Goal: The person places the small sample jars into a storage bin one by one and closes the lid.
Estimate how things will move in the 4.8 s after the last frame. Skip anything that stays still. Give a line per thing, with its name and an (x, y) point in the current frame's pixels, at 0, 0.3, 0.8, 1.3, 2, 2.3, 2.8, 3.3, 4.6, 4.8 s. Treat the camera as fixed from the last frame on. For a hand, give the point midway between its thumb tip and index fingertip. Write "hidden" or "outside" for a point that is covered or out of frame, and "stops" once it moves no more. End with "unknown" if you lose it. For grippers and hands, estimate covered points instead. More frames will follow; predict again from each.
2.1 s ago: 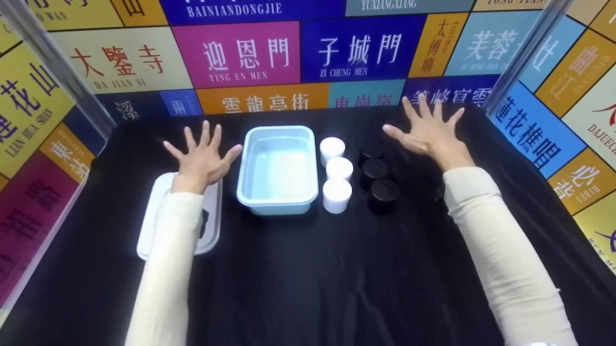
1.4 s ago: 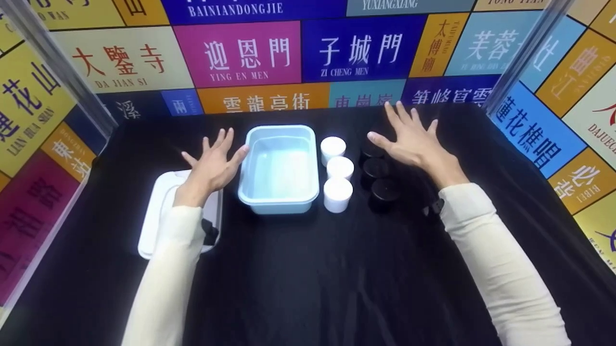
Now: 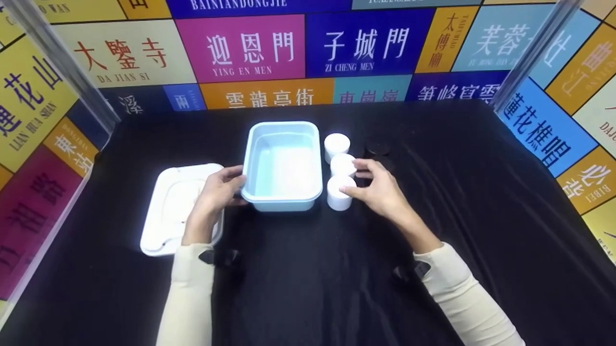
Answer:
small white jar: (339, 192) (340, 192) (338, 193) (340, 178) (312, 147) (293, 146) (278, 161) (264, 176) (267, 183) (267, 183)
right hand: (353, 172) (348, 181) (345, 186) (347, 170) (318, 144) (300, 141) (285, 159) (273, 172) (278, 157) (286, 150)

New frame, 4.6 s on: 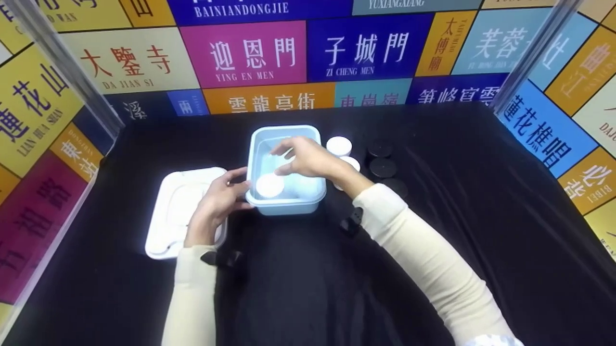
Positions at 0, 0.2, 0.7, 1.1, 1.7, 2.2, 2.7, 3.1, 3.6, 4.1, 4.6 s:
small white jar: (347, 168) (347, 168) (347, 168) (347, 168) (344, 172) (343, 172) (340, 168) (340, 161) (331, 150) (306, 141) (291, 144)
right hand: (281, 160) (289, 153) (324, 148) (345, 149) (347, 158) (346, 164) (344, 160) (343, 154) (335, 145) (312, 139) (297, 142)

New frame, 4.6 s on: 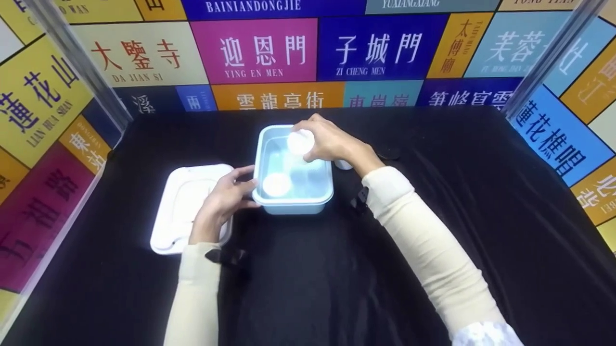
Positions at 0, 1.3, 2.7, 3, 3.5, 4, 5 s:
small white jar: (300, 144) (278, 165) stops
small white jar: (343, 164) (343, 164) (343, 164) (343, 164) (343, 164) (344, 150) (346, 140)
right hand: (305, 141) (288, 160) (307, 137) (325, 132) (345, 130) (349, 136) (353, 134)

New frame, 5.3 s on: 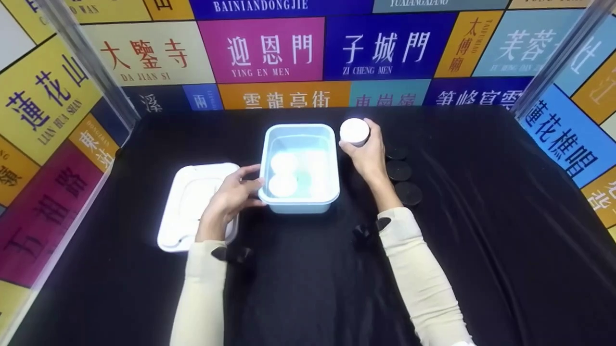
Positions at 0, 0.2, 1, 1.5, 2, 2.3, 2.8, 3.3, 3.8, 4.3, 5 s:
small white jar: (354, 133) (349, 129) (317, 139) (305, 131) (296, 130) (292, 134) (288, 140) (284, 144) stops
right hand: (360, 127) (354, 124) (322, 134) (312, 127) (303, 128) (300, 131) (298, 134) (296, 138) (299, 141) (299, 135) (320, 142)

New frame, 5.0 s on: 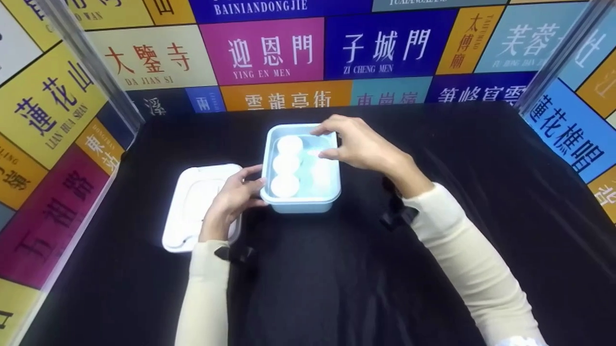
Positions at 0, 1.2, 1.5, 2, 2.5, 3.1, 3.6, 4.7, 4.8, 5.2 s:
small black jar: (408, 193) (408, 193) (408, 193) (408, 194) (409, 194) (405, 195) (392, 188) (342, 159) (335, 158) (324, 161)
right hand: (321, 141) (399, 165) (407, 172) (411, 185) (412, 190) (408, 189) (394, 181) (343, 154) (337, 153) (330, 156)

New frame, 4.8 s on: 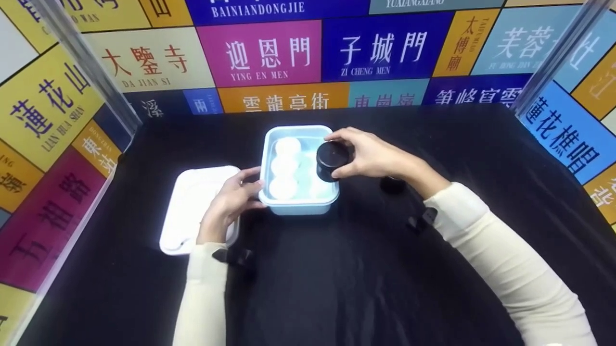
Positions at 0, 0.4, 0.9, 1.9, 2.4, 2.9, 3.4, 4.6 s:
small black jar: (332, 161) (321, 163) (311, 175) (309, 187) stops
right hand: (335, 155) (327, 158) (318, 170) (320, 185) (317, 178) (337, 158) (368, 156) (402, 165)

